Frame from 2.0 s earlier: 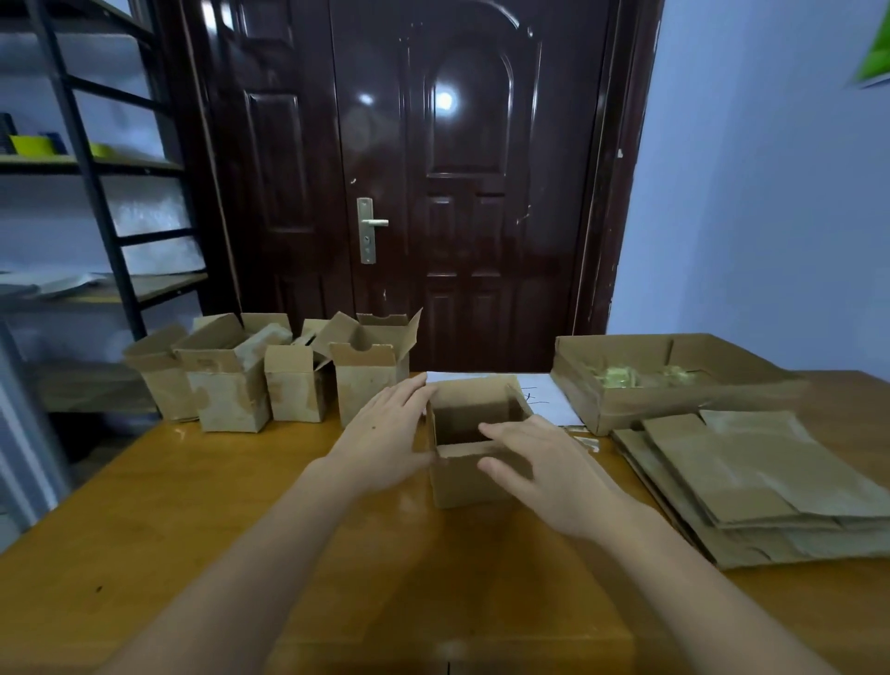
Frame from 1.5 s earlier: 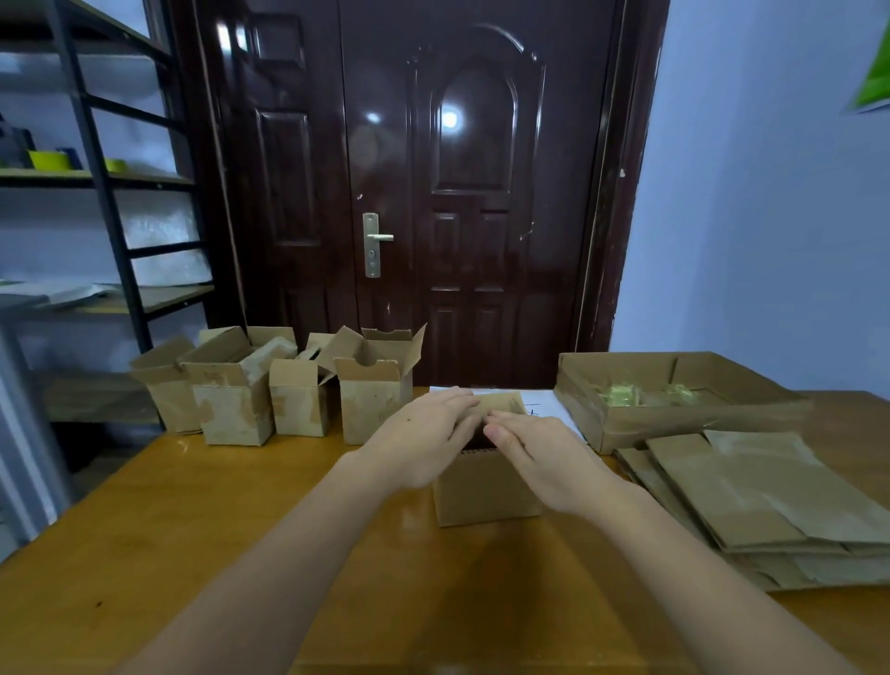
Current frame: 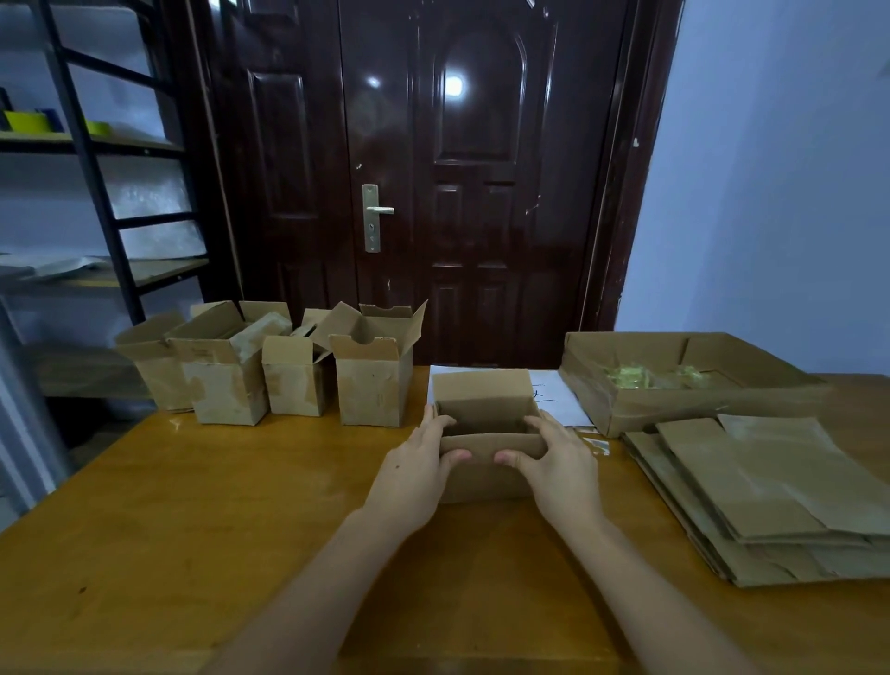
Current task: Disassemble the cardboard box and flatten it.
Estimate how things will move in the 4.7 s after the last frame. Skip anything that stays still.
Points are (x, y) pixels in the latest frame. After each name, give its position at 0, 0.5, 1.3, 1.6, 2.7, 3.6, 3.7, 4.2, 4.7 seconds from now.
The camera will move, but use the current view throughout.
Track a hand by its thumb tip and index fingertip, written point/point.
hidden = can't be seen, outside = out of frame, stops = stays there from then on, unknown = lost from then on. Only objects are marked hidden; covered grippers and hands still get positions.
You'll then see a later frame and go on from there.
small brown cardboard box: (487, 440) (490, 442) (489, 435) (493, 437) (485, 415) (467, 481) (467, 484) (475, 483) (476, 482)
strip of clear packing tape: hidden hidden hidden hidden (485, 422) (470, 444) (471, 448) (475, 439) (481, 444)
left hand: (466, 447)/(454, 414) (475, 462)/(460, 384) (468, 440)/(420, 382) (451, 465)/(397, 404) (473, 472)/(407, 370) (435, 497)/(444, 443) (445, 502)/(446, 449) (474, 508)/(464, 443) (490, 505)/(472, 450)
right hand: (493, 450)/(526, 414) (503, 466)/(524, 382) (507, 449)/(553, 387) (534, 461)/(589, 413) (501, 437)/(539, 370) (507, 416)/(515, 406) (500, 417)/(502, 402) (491, 518)/(482, 453) (490, 522)/(495, 447)

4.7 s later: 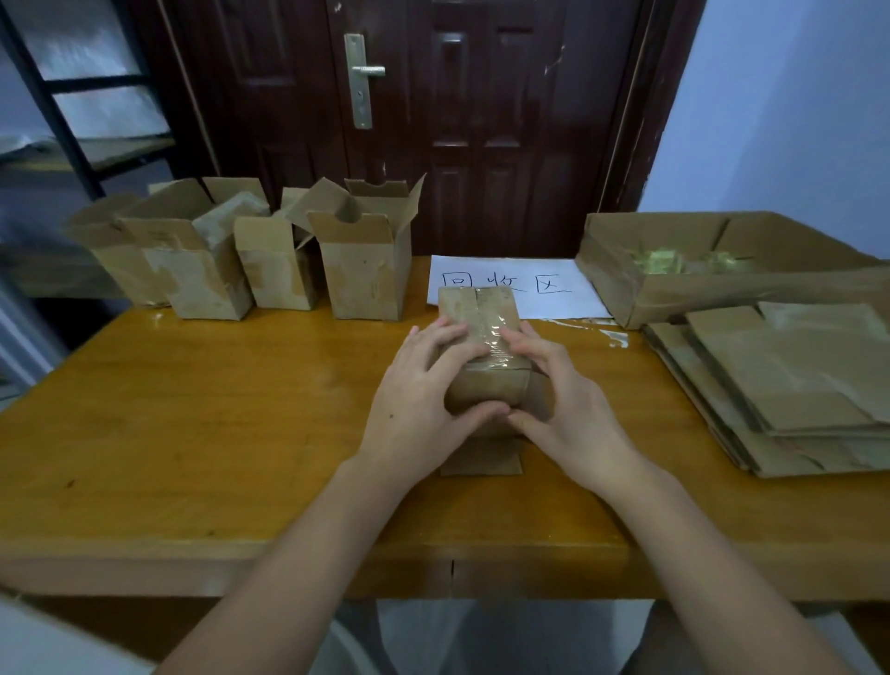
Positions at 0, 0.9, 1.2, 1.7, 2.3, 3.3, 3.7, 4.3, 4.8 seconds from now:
left hand: (499, 399)/(479, 341) (497, 400)/(479, 348) (488, 394)/(479, 346) (486, 401)/(478, 345) (488, 392)/(479, 343) (488, 391)/(477, 328) (485, 392)/(474, 326) (483, 399)/(459, 312) (481, 399)/(458, 312)
right hand: (498, 417)/(506, 337) (503, 399)/(498, 353) (503, 397)/(493, 360) (515, 380)/(504, 374) (506, 392)/(493, 364) (502, 362)/(504, 364) (510, 358)/(495, 354) (491, 344)/(468, 329) (489, 333)/(488, 338)

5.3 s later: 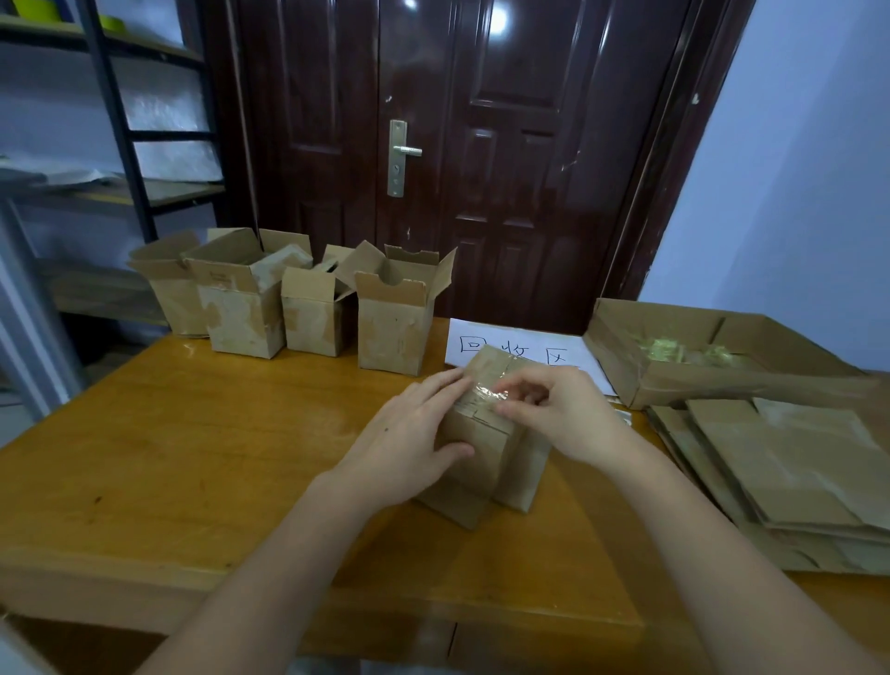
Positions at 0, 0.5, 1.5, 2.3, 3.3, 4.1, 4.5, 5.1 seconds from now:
strip of clear packing tape: (494, 388) (484, 387) (484, 380) (503, 367) (530, 355) (539, 360) (533, 364) (541, 367)
left hand: (476, 444)/(471, 368) (519, 439)/(474, 380) (516, 443)/(473, 376) (516, 444)/(475, 372) (509, 416)/(475, 370) (511, 413)/(484, 360) stops
right hand: (494, 406)/(489, 388) (480, 389)/(485, 397) (487, 379)/(487, 388) (492, 378)/(494, 383) (528, 353)/(528, 362) (549, 356)/(542, 366) (532, 358)/(527, 371) (546, 361)/(542, 374)

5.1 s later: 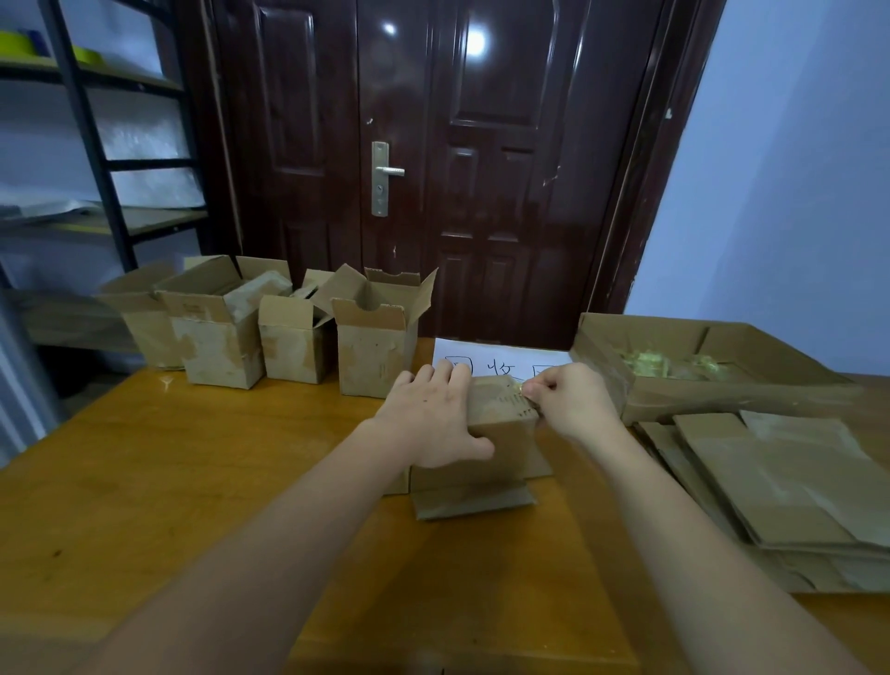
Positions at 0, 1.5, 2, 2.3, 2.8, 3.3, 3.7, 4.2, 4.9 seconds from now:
small brown cardboard box: (473, 445) (505, 452) (515, 450) (512, 451) (513, 454) (506, 456) (508, 462) (503, 451) (500, 447)
strip of clear packing tape: (524, 388) (619, 366) (646, 365) (645, 362) hidden hidden hidden hidden hidden
left hand: (495, 438)/(467, 379) (526, 447)/(502, 398) (533, 453)/(513, 397) (530, 451)/(513, 395) (534, 445)/(513, 383) (506, 428)/(509, 378) (506, 451)/(504, 424) (486, 470)/(490, 428) (498, 444)/(490, 380)
right hand: (529, 382)/(525, 396) (626, 373)/(619, 364) (665, 369)/(650, 367) (670, 374)/(651, 364) (568, 391)/(567, 357) (516, 422)/(512, 370) (530, 455)/(518, 425) (514, 468)/(521, 422) (516, 462)/(523, 422)

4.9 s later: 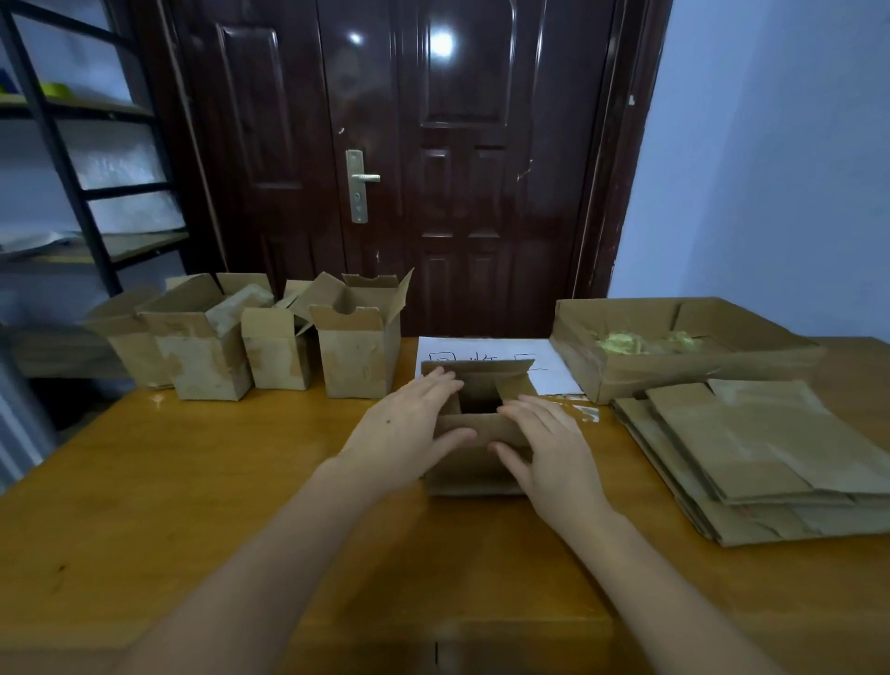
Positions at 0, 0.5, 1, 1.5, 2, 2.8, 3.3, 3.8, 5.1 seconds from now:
small brown cardboard box: (477, 431) (475, 435) (479, 432) (478, 434) (476, 436) (482, 434) (485, 428) (482, 428) (522, 440)
left hand: (475, 428)/(464, 369) (478, 428)/(451, 364) (477, 434)/(456, 366) (476, 406)/(457, 393) (464, 412)/(436, 361) (480, 399)/(439, 357) (480, 398)/(440, 357) (478, 404)/(435, 343) (563, 530)/(562, 435)
right hand: (493, 445)/(498, 406) (488, 441)/(493, 403) (468, 446)/(487, 362) (467, 445)/(487, 364) (468, 445)/(486, 363) (479, 432)/(490, 386) (514, 417)/(537, 377) (517, 412)/(544, 374) (500, 391)/(546, 360)

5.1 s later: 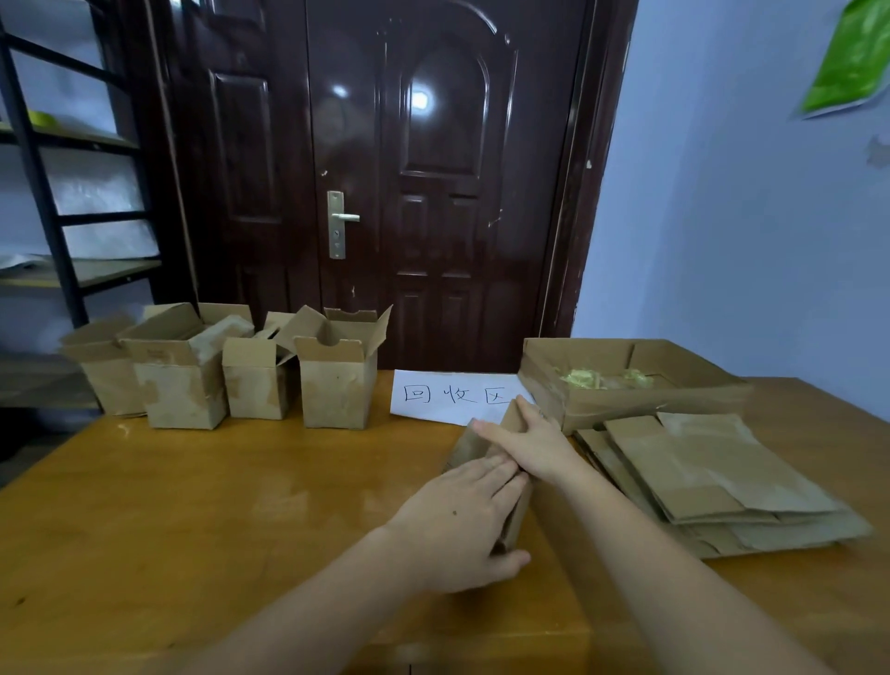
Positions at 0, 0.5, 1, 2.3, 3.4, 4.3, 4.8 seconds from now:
small brown cardboard box: (494, 466) (482, 498) (477, 486) (474, 514) (442, 508) (460, 499) (641, 436)
left hand: (531, 548)/(530, 460) (471, 449)/(464, 412) (449, 450)/(445, 402) (451, 483)/(420, 436) (416, 486)/(404, 461) (438, 512)/(402, 449) (627, 452)/(570, 391)
right hand: (475, 420)/(515, 393) (487, 430)/(516, 393) (498, 425)/(521, 384) (483, 486)/(497, 456) (463, 521)/(492, 467) (475, 489)/(515, 431) (666, 420)/(693, 382)

